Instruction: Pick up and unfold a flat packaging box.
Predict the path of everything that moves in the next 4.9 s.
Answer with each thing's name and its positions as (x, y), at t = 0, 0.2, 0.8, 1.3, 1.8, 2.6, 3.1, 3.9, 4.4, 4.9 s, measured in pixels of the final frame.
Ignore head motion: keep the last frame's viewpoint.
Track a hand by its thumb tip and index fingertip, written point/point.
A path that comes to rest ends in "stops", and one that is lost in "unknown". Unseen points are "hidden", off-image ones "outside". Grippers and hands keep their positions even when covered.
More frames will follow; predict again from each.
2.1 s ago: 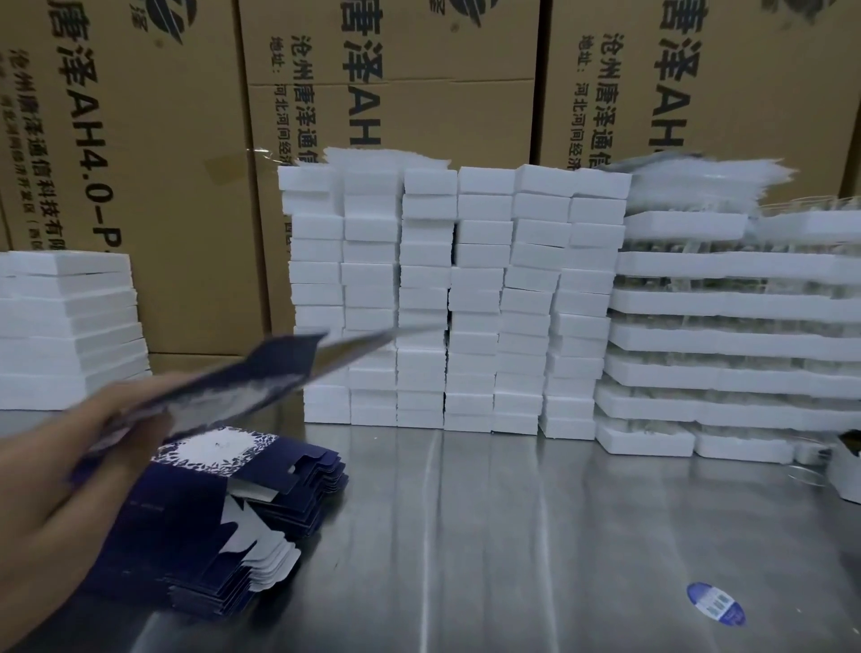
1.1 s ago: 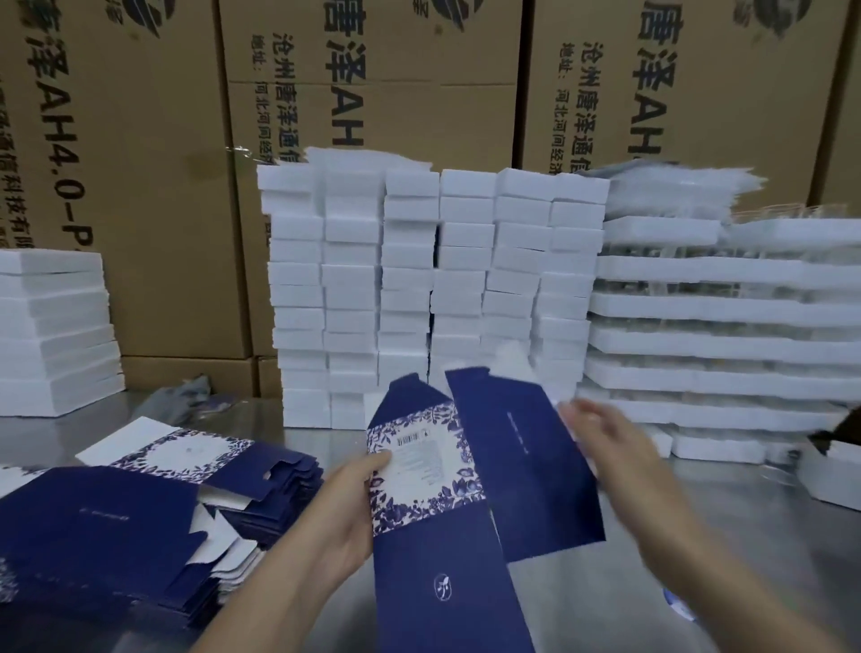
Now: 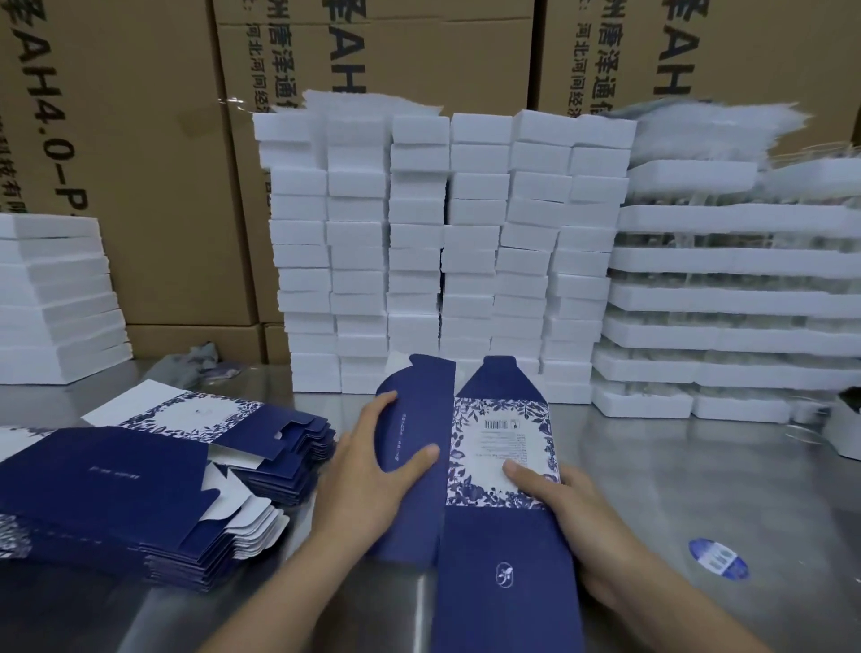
navy blue floral packaging box: (464, 478) (486, 482) (495, 446) (495, 394) (469, 455) (476, 423) (457, 463) (491, 472) (465, 452) (479, 432)
left hand: (433, 437)/(395, 387) (402, 440)/(376, 400) (440, 481)/(428, 402) (420, 389)/(406, 370) (404, 437)/(413, 444) (393, 416)/(415, 428) (379, 420)/(403, 439) (403, 433)/(431, 457) (365, 405)/(395, 424) (378, 409)/(419, 422)
right hand: (504, 467)/(492, 459) (527, 469)/(511, 463) (549, 422)/(536, 412) (556, 403)/(555, 389) (528, 446)/(512, 460) (552, 401)/(523, 423) (529, 445)/(505, 465) (569, 403)/(537, 424) (533, 425)/(511, 453) (558, 414)/(526, 432)

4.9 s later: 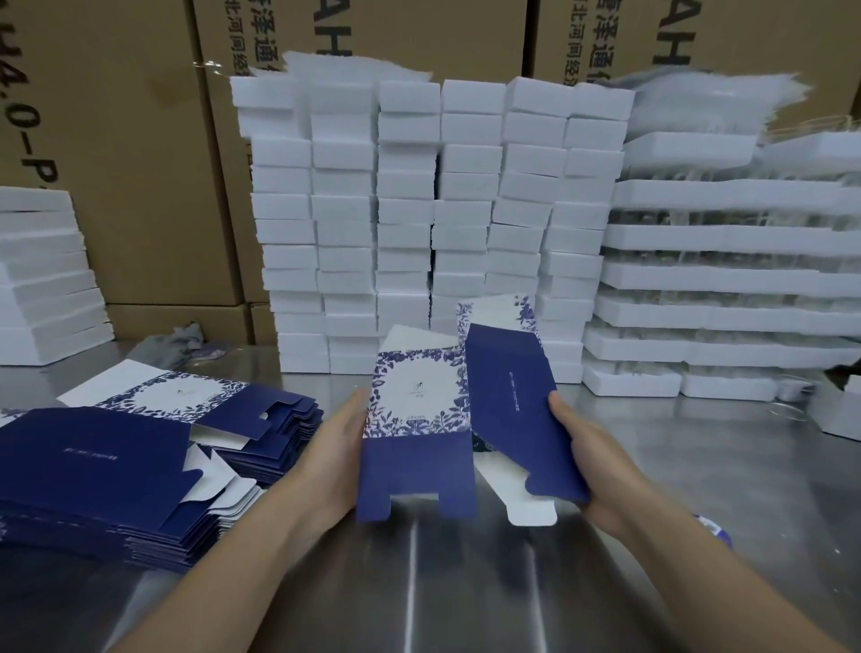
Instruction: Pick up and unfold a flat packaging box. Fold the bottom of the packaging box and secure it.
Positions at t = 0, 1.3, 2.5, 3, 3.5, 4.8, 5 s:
navy blue floral packaging box: (468, 411) (469, 403) (507, 377) (481, 386) (478, 376) (445, 375) (449, 369)
left hand: (365, 388)/(408, 401) (374, 446)/(412, 365) (391, 416)/(400, 363) (485, 449)/(443, 378) (430, 429)/(423, 387) (408, 427)/(442, 431) (414, 416)/(445, 425)
right hand: (548, 392)/(516, 411) (535, 422)/(531, 364) (556, 394)/(557, 382) (460, 441)/(440, 432) (475, 411)/(471, 448) (471, 417)/(477, 456) (470, 429)/(469, 459)

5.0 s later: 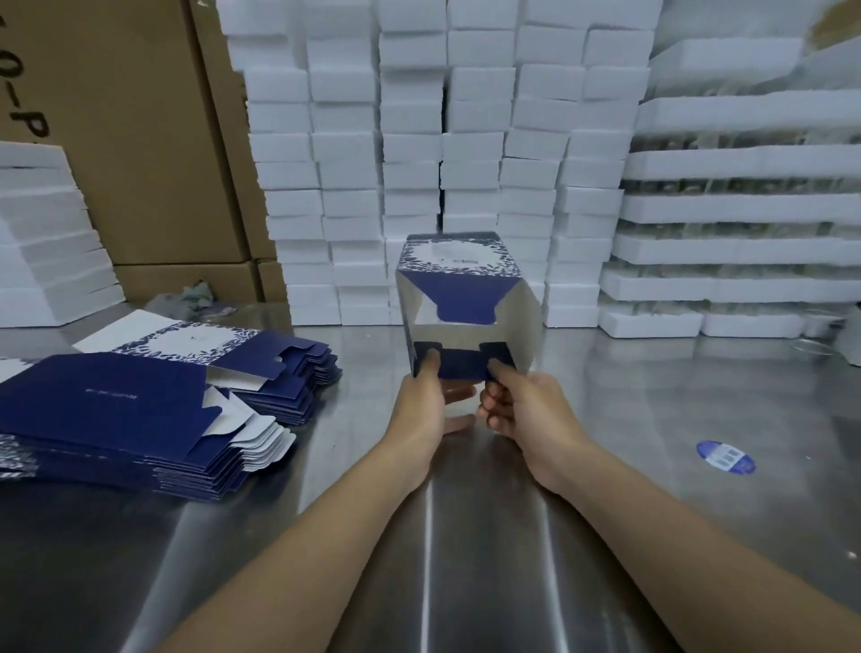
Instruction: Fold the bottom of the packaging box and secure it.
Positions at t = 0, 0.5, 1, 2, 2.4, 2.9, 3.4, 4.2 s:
navy blue floral packaging box: (464, 303) (482, 307) (507, 300) (489, 301) (449, 305) (469, 305) (532, 307) (510, 304)
left hand: (430, 352)/(461, 362) (439, 338)/(476, 362) (454, 343)/(493, 367) (460, 354)/(485, 371) (428, 344)/(443, 346) (433, 337)/(450, 349) (501, 359)/(480, 329) (468, 369)/(456, 330)
right hand: (487, 363)/(487, 390) (494, 356)/(496, 378) (478, 352)/(469, 372) (480, 353)/(489, 389) (513, 325)/(517, 367) (509, 326)/(506, 337) (537, 349)/(508, 364) (492, 366)/(485, 386)

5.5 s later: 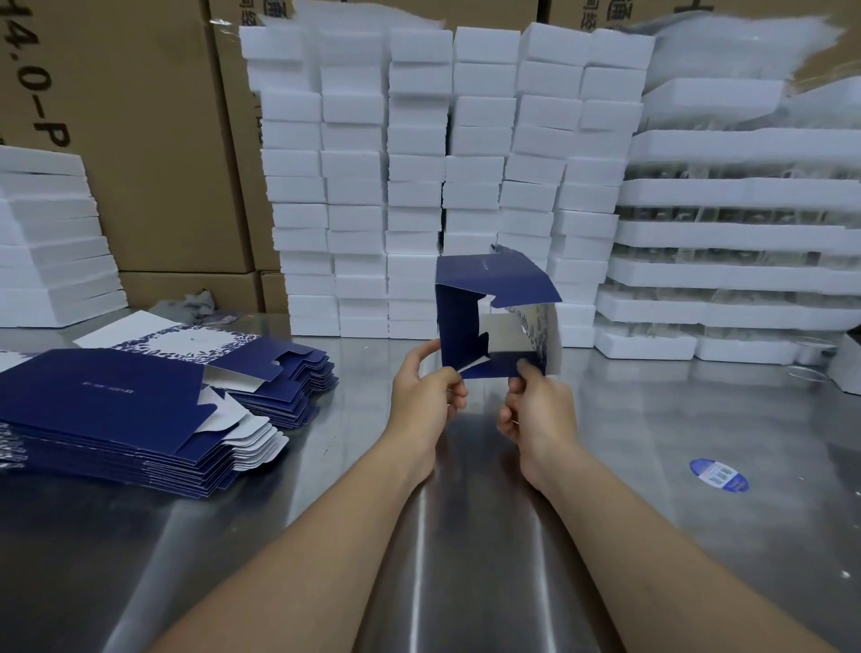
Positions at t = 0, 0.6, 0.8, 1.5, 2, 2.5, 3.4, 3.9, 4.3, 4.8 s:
navy blue floral packaging box: (495, 312) (491, 317) (504, 311) (486, 307) (483, 309) (500, 312) (477, 323) (490, 319) (491, 292) (483, 310)
left hand: (452, 381)/(445, 341) (448, 379)/(444, 342) (449, 376)/(446, 342) (454, 374)/(449, 344) (447, 383)/(448, 345) (456, 383)/(461, 350) (449, 357)/(443, 348) (471, 370)/(442, 335) (465, 376)/(454, 342) (461, 377)/(449, 343)
right hand: (516, 367)/(511, 386) (517, 357)/(512, 381) (524, 374)/(519, 384) (492, 366)/(482, 392) (493, 361)/(484, 388) (484, 369)/(480, 389) (512, 361)/(484, 392) (492, 353)/(481, 391) (482, 365)/(475, 385) (486, 381)/(478, 395)

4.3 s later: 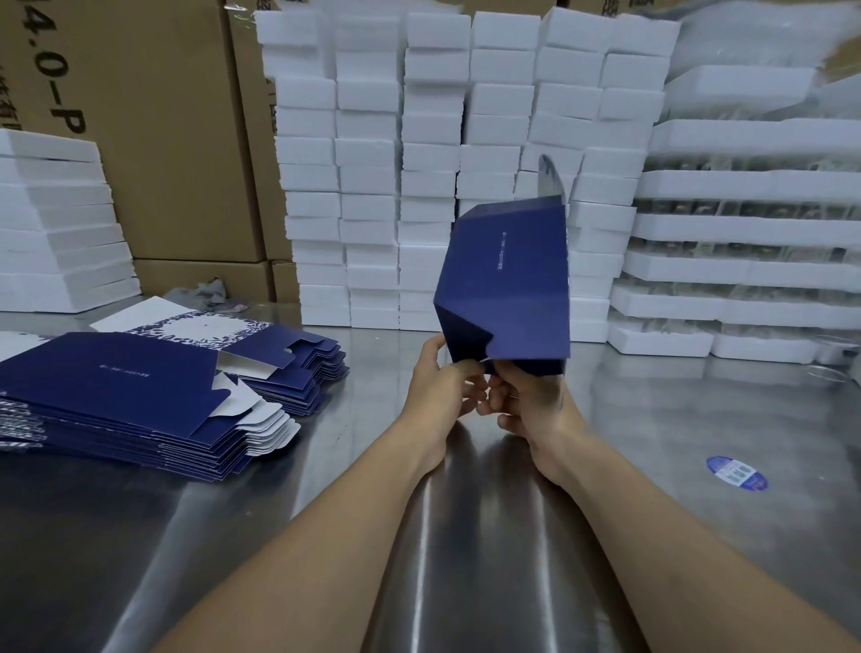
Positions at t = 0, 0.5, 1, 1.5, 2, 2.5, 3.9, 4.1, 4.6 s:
navy blue floral packaging box: (506, 283) (498, 301) (495, 304) (490, 306) (459, 322) (492, 298) (482, 321) (469, 318) (479, 324)
left hand: (478, 367)/(467, 333) (474, 368)/(461, 334) (463, 364)/(451, 332) (465, 369)/(450, 340) (451, 343)/(389, 298) (453, 357)/(436, 327) (421, 314)/(435, 334) (401, 317)/(430, 336) (451, 331)/(436, 332)
right hand: (495, 356)/(487, 376) (499, 372)/(491, 387) (508, 359)/(490, 379) (528, 353)/(498, 382) (512, 353)/(493, 388) (495, 341)/(537, 307) (477, 380)/(468, 370) (475, 369)/(473, 358) (490, 357)/(519, 313)

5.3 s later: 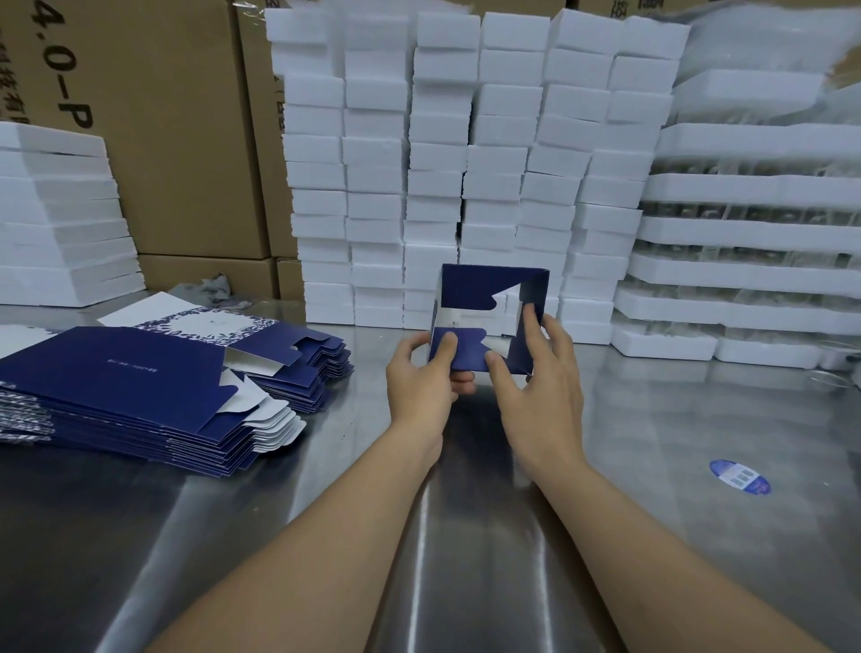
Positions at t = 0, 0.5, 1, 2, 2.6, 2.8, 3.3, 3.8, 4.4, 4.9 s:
navy blue floral packaging box: (490, 318) (467, 309) (483, 298) (487, 294) (493, 290) (512, 295) (523, 309) (512, 328) (510, 351) (507, 340)
left hand: (445, 335)/(433, 338) (429, 349)/(416, 335) (454, 329)/(436, 336) (485, 345)/(485, 371) (471, 355)/(471, 376) (481, 354)/(480, 379) (486, 351)/(488, 377) (442, 339)/(445, 318) (439, 336)/(458, 337) (475, 328)/(460, 334)
right hand: (492, 353)/(529, 304) (501, 347)/(509, 379) (509, 365)/(496, 384) (510, 367)/(508, 379) (505, 362)/(504, 377) (488, 362)/(485, 383) (478, 360)/(479, 379) (536, 370)/(535, 405) (540, 341)/(536, 383) (538, 336)/(545, 347)

